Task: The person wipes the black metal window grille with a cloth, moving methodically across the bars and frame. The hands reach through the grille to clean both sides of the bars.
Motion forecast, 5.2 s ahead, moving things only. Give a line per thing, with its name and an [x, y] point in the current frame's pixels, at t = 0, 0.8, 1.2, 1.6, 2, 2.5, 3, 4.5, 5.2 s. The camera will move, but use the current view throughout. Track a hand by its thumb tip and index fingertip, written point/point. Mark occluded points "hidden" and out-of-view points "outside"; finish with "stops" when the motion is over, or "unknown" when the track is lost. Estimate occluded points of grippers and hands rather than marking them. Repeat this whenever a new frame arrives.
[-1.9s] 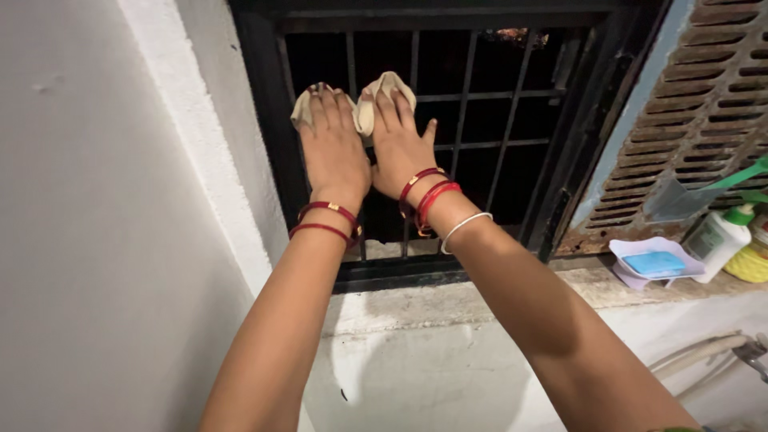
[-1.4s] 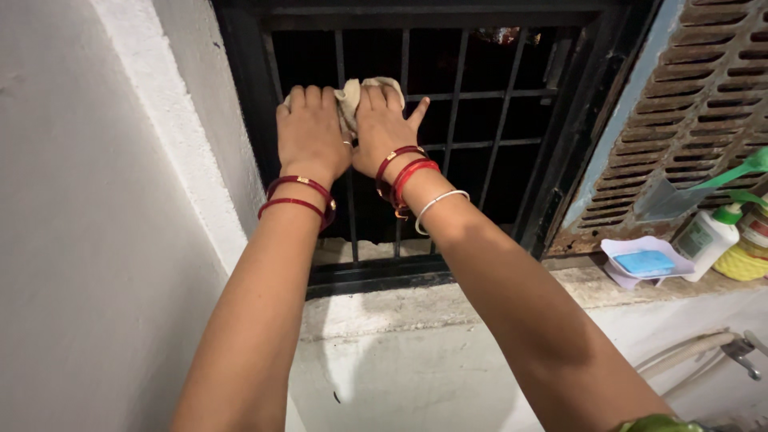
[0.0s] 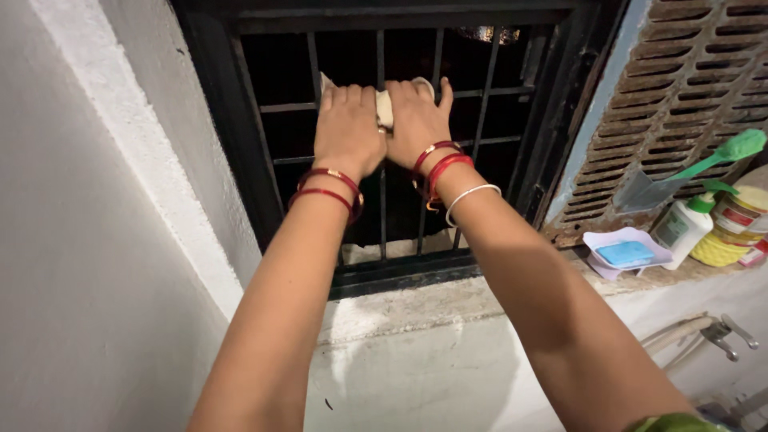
beige cleaning cloth: [380, 102] [379, 104] [380, 114] [382, 109] [380, 111] [429, 111] [447, 98] [441, 99] [503, 108]
left hand: [377, 125]/[370, 99] [384, 133]/[362, 100] [382, 148]/[365, 88] [377, 133]/[369, 95] [362, 129]/[370, 85] [394, 121]/[407, 84] [440, 125]/[427, 76] [453, 121]/[428, 71] [495, 140]/[492, 81]
right hand: [376, 132]/[388, 89] [380, 137]/[381, 90] [395, 162]/[388, 89] [389, 146]/[387, 90] [403, 141]/[385, 86] [447, 145]/[444, 100] [455, 139]/[463, 77] [459, 124]/[449, 77] [516, 141]/[532, 80]

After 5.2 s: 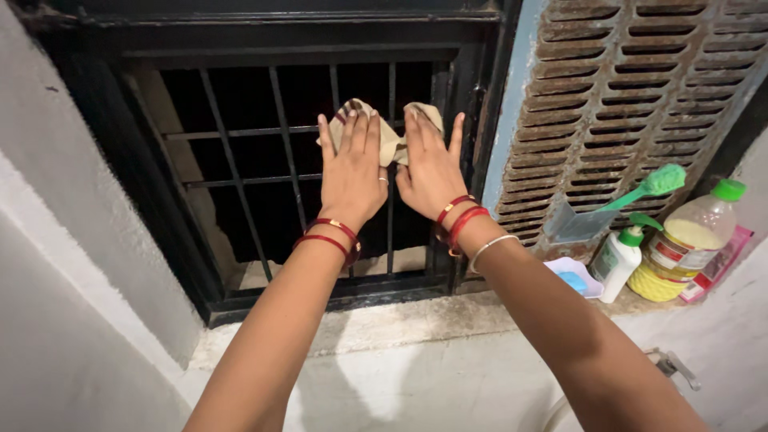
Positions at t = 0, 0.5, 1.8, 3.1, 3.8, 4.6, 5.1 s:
beige cleaning cloth: [386, 136] [389, 122] [385, 20] outside outside outside outside
left hand: [382, 166]/[372, 110] [392, 156]/[373, 110] [363, 57]/outside [131, 8]/outside [150, 10]/outside outside [287, 20]/outside
right hand: [403, 169]/[411, 110] [392, 154]/[404, 108] [409, 53]/outside [142, 20]/outside [148, 6]/outside outside outside

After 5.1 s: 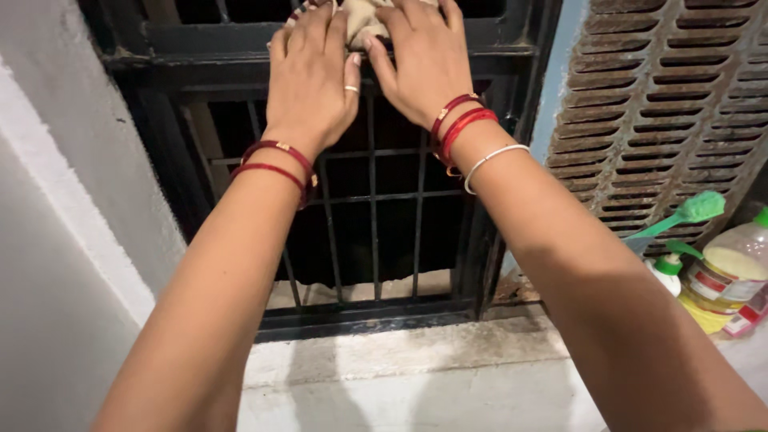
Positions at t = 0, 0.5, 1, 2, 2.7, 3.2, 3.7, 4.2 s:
beige cleaning cloth: [361, 22] [382, 14] [458, 16] [471, 10] [456, 35] [281, 49] [201, 45] [220, 51]
left hand: [355, 60]/[339, 9] [377, 41]/[364, 9] [444, 74]/[438, 23] [466, 68]/[459, 13] [448, 72]/[438, 46] [262, 70]/[249, 47] [193, 80]/[176, 71] [197, 81]/[178, 76]
right hand: [371, 42]/[379, 16] [391, 31]/[400, 3] [454, 49]/[471, 22] [467, 56]/[483, 18] [460, 52]/[473, 44] [298, 77]/[303, 57] [213, 94]/[203, 60] [246, 114]/[227, 61]

